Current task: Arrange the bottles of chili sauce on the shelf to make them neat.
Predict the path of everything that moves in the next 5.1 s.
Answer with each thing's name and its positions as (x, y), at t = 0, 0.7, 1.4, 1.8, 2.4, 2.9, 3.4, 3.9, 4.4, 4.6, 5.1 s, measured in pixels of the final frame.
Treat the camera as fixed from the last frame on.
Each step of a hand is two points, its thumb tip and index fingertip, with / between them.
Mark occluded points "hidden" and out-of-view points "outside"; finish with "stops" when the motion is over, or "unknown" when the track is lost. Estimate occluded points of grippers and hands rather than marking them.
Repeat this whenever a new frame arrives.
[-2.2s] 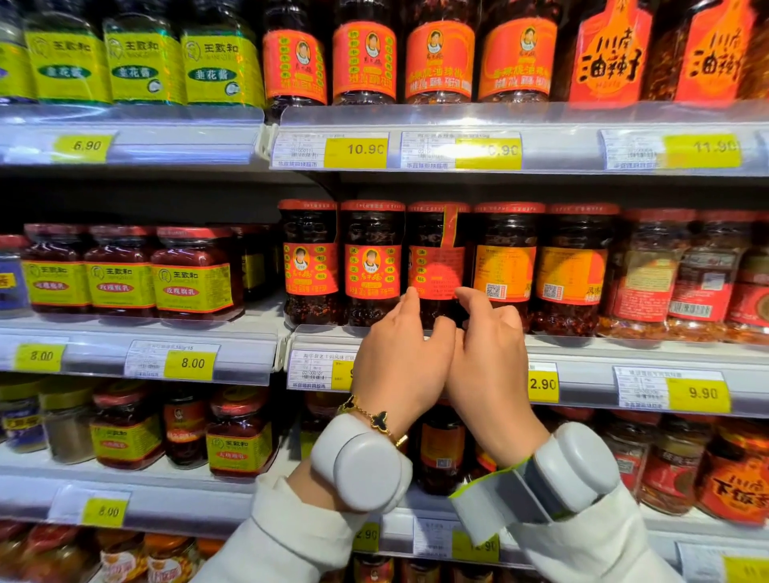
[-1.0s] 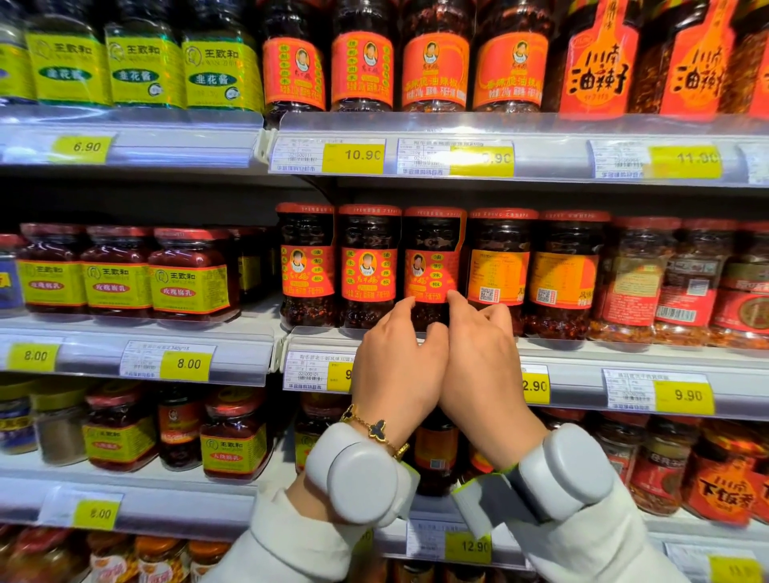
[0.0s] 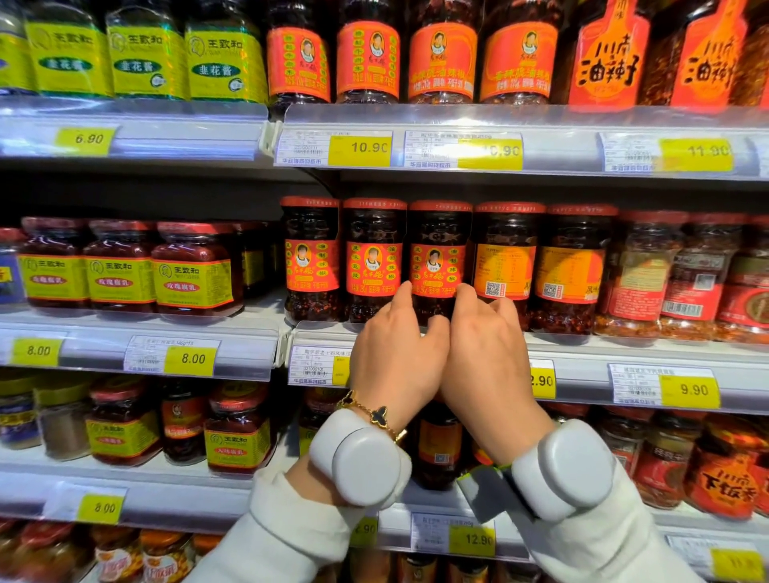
left hand: (434, 307)/(409, 267) (442, 314)/(408, 268) (441, 316)/(414, 270) (466, 320)/(462, 274) (501, 326)/(483, 270) (499, 333)/(479, 280) (494, 330)/(480, 284) (495, 328)/(480, 279) (498, 322)/(477, 278) stops
right hand: (448, 325)/(446, 314) (451, 332)/(460, 297) (460, 342)/(459, 302) (520, 337)/(507, 309) (530, 340)/(530, 284) (543, 343)/(531, 298) (546, 346)/(541, 307) (539, 346)/(533, 305) (537, 339)/(535, 297) (530, 335)/(524, 292) (529, 339)/(525, 295)

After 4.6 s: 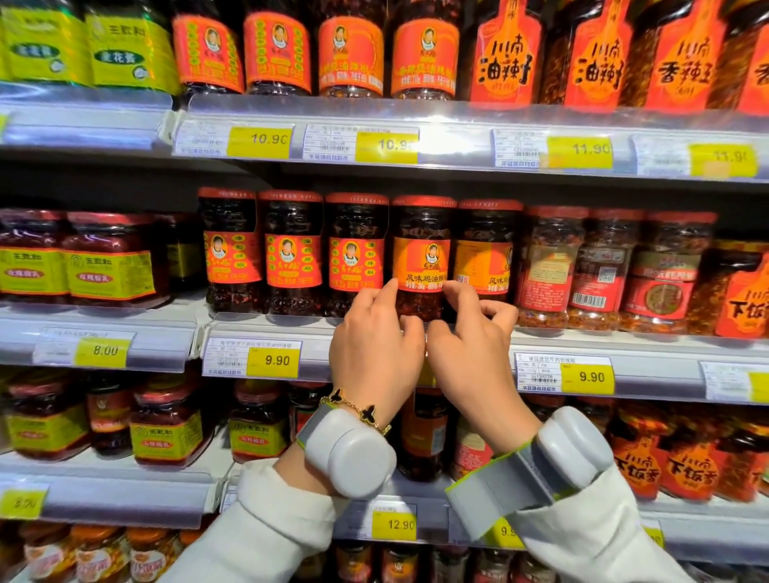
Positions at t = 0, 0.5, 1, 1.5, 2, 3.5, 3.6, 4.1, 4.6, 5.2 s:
left hand: (407, 310)/(393, 270) (408, 310)/(393, 270) (410, 315)/(399, 272) (466, 324)/(463, 274) (471, 324)/(461, 284) (478, 316)/(463, 274) (479, 316)/(463, 274) (482, 317)/(473, 271) (556, 328)/(532, 280) (562, 332)/(528, 277)
right hand: (438, 325)/(437, 283) (436, 329)/(436, 286) (449, 327)/(446, 286) (491, 323)/(507, 276) (495, 320)/(503, 273) (517, 334)/(510, 283) (513, 333)/(507, 285) (540, 332)/(525, 297) (576, 329)/(570, 290) (571, 340)/(560, 289)

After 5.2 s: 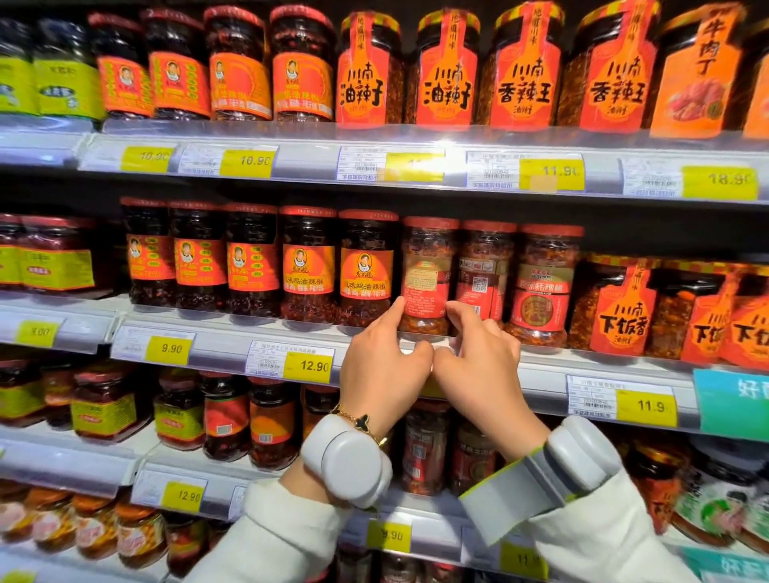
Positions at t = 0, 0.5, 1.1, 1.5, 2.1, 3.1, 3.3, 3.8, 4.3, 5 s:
left hand: (423, 337)/(403, 285) (423, 334)/(403, 283) (422, 332)/(404, 287) (424, 327)/(405, 284) (413, 327)/(400, 290) (412, 323)/(399, 291) (415, 328)/(403, 290) (409, 330)/(399, 295) (409, 336)/(401, 297) (417, 350)/(407, 305)
right hand: (439, 347)/(441, 297) (449, 348)/(442, 303) (447, 340)/(444, 300) (456, 338)/(447, 306) (440, 337)/(443, 297) (454, 342)/(449, 299) stops

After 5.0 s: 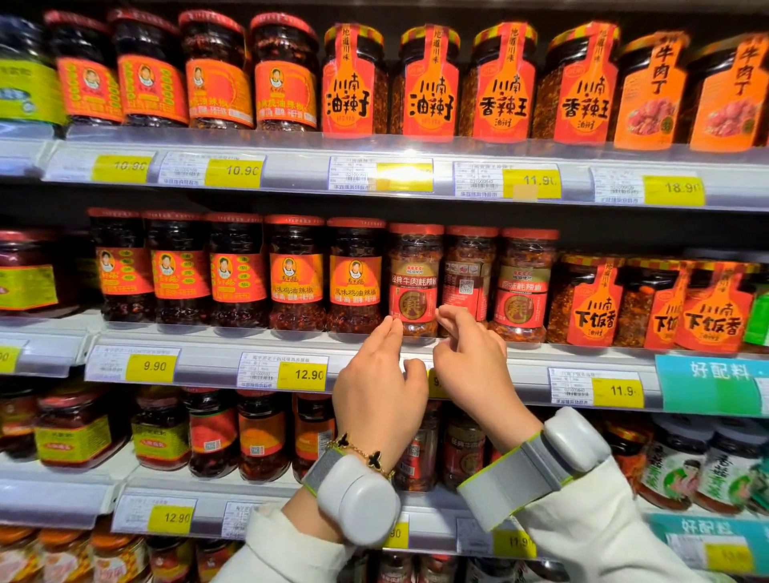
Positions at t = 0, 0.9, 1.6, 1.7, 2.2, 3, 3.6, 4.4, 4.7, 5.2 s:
left hand: (411, 352)/(398, 310) (432, 353)/(429, 313) (467, 349)/(455, 305) (466, 347)/(454, 303) (469, 338)/(453, 297) (478, 347)/(457, 296) (474, 352)/(460, 303) (483, 339)/(448, 293) stops
right hand: (444, 344)/(433, 306) (483, 338)/(465, 311) (486, 337)/(486, 299) (486, 337)/(484, 299) (492, 335)/(490, 297) (500, 340)/(488, 304) (495, 337)/(493, 299) (500, 334)/(491, 296) (500, 335)/(492, 300) (499, 337)/(491, 304)

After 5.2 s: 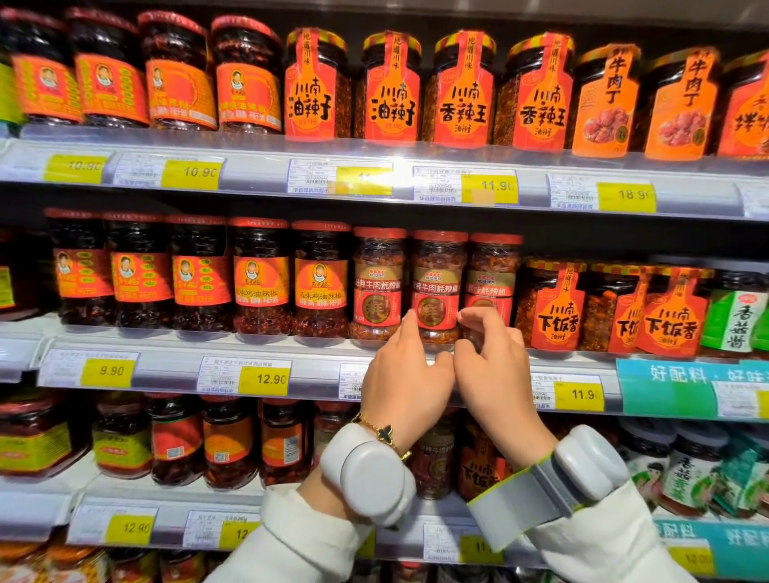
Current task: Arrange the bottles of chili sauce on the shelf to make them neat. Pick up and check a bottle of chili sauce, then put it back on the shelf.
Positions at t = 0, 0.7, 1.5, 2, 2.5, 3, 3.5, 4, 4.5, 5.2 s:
chili jar with red and yellow lid: (490, 286) (490, 286) (490, 286) (490, 290) (487, 288) (499, 283) (504, 294) (473, 310) (389, 427) (363, 468)
left hand: (444, 344)/(412, 295) (441, 348)/(417, 304) (483, 357)/(477, 301) (504, 344)/(477, 292) (501, 344)/(492, 285) (496, 328)/(475, 258) (512, 294)/(493, 268) (501, 339)/(469, 304) (435, 453)/(392, 416) (402, 481)/(367, 459)
right hand: (463, 342)/(456, 308) (459, 349)/(450, 310) (511, 345)/(503, 313) (523, 332)/(519, 294) (495, 278)/(503, 225) (514, 288)/(517, 247) (512, 297)/(532, 282) (484, 320)/(522, 271) (443, 437)/(437, 408) (433, 440)/(448, 409)

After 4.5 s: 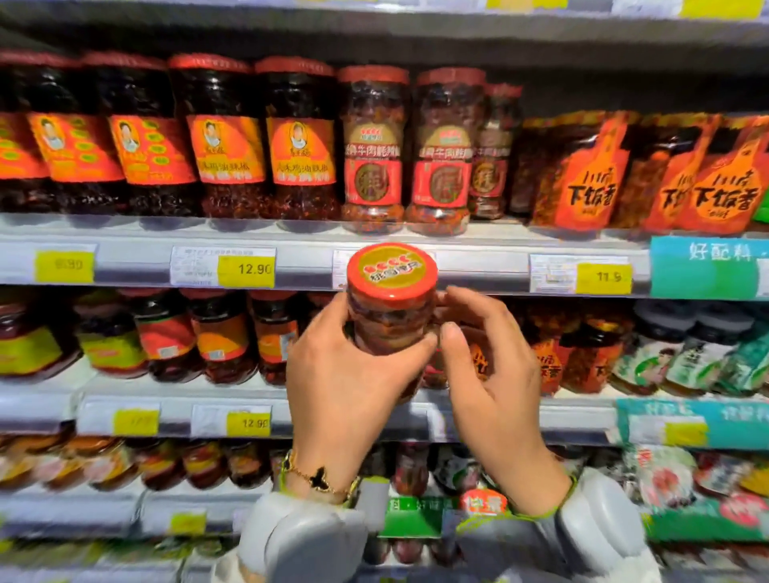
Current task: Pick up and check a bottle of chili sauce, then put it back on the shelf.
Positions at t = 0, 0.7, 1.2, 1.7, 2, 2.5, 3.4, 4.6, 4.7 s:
chili jar with red and yellow lid: (390, 315) (360, 358) (367, 359) (380, 356) (408, 353) (451, 339) (455, 336) (452, 333) (446, 342)
chili jar with red and yellow lid: hidden (425, 341) (438, 341) (458, 363) (499, 370) (534, 407) (542, 420) (510, 387) (504, 376)
left hand: (443, 337)/(393, 302) (405, 369)/(367, 351) (411, 371)/(372, 356) (425, 373)/(384, 352) (448, 369)/(408, 352) (481, 341)/(438, 337) (476, 333)/(427, 337) (448, 330)/(457, 321) (445, 320)/(459, 313)
right hand: (452, 321)/(444, 291) (436, 333)/(453, 302) (418, 346)/(444, 313) (412, 368)/(471, 318) (452, 372)/(513, 318) (486, 393)/(539, 350) (486, 411)/(535, 366) (456, 374)/(506, 320) (450, 362)/(498, 308)

